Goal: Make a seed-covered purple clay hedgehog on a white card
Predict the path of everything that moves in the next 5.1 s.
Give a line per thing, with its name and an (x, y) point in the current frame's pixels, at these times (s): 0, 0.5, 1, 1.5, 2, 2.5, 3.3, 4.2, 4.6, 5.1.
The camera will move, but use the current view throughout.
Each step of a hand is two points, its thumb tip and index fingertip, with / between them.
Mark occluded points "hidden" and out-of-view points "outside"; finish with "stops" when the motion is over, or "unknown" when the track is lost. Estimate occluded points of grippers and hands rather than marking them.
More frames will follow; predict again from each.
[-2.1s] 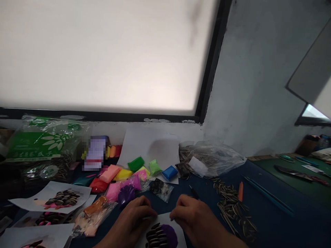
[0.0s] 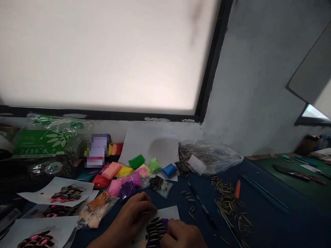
striped sunflower seed: hidden hidden hidden hidden hidden hidden hidden hidden (183, 193) (176, 203)

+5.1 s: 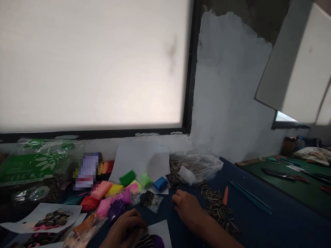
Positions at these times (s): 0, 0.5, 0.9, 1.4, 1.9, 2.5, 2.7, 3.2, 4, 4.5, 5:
striped sunflower seed: (166, 216) (158, 229) (156, 229) (155, 235) hidden hidden hidden hidden hidden hidden hidden
right hand: (178, 207)/(173, 207) (161, 231)/(159, 231) (161, 227)/(156, 231) (163, 235)/(156, 238) (160, 236)/(154, 238) (157, 236)/(154, 241) (158, 235)/(155, 240) (156, 237)/(156, 240) (181, 211)/(177, 214) (176, 213)/(169, 216) (152, 230)/(148, 233)

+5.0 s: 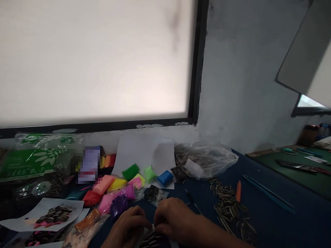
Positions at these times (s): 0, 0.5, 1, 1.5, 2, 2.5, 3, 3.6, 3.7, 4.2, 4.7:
striped sunflower seed: (154, 228) (158, 222) (175, 204) hidden hidden hidden hidden hidden hidden hidden hidden
striped sunflower seed: hidden hidden hidden hidden (174, 206) (167, 216) (160, 227) (163, 226) (164, 224) (159, 231) (157, 232)
right hand: (158, 228)/(153, 230) (162, 223)/(159, 223) (181, 200)/(175, 203) (189, 213)/(183, 216) (178, 213)/(168, 212) (163, 221)/(157, 222) (164, 228)/(155, 227) (166, 222)/(161, 225) (167, 221)/(163, 224) (166, 229)/(160, 232) (164, 231)/(157, 234)

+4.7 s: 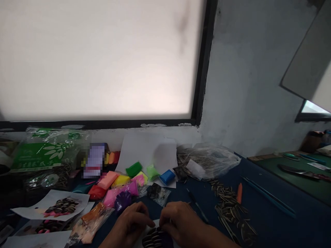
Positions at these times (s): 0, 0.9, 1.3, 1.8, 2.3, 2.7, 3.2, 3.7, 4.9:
striped sunflower seed: hidden hidden hidden hidden hidden hidden hidden (171, 220) (163, 232)
right hand: (165, 228)/(158, 230) (163, 227)/(159, 232) (163, 223)/(160, 228) (164, 233)/(160, 230) (177, 202)/(176, 209) (191, 216)/(189, 214) (192, 217)/(186, 218) (173, 224)/(166, 225) (172, 232)/(164, 236)

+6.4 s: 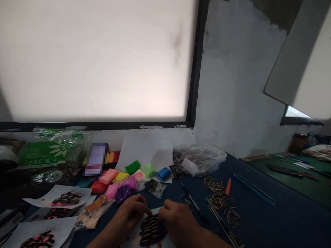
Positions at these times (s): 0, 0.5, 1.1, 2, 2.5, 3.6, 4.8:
striped sunflower seed: hidden hidden hidden (172, 212) (170, 217) (162, 222) hidden
right hand: (163, 220)/(162, 225) (166, 220)/(162, 223) (193, 200)/(189, 205) (178, 212)/(173, 220) (175, 223)/(169, 225) (167, 221)/(161, 224) (166, 234)/(163, 228)

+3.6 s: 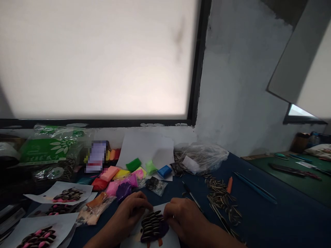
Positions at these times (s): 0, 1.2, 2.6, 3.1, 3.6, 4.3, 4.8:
striped sunflower seed: hidden hidden (169, 213) (165, 223) hidden hidden (162, 226)
right hand: (168, 219)/(162, 221) (167, 231)/(163, 225) (175, 213)/(170, 216) (170, 225)/(164, 226) (166, 223)/(165, 228) (165, 238)/(164, 226) (190, 200)/(187, 205)

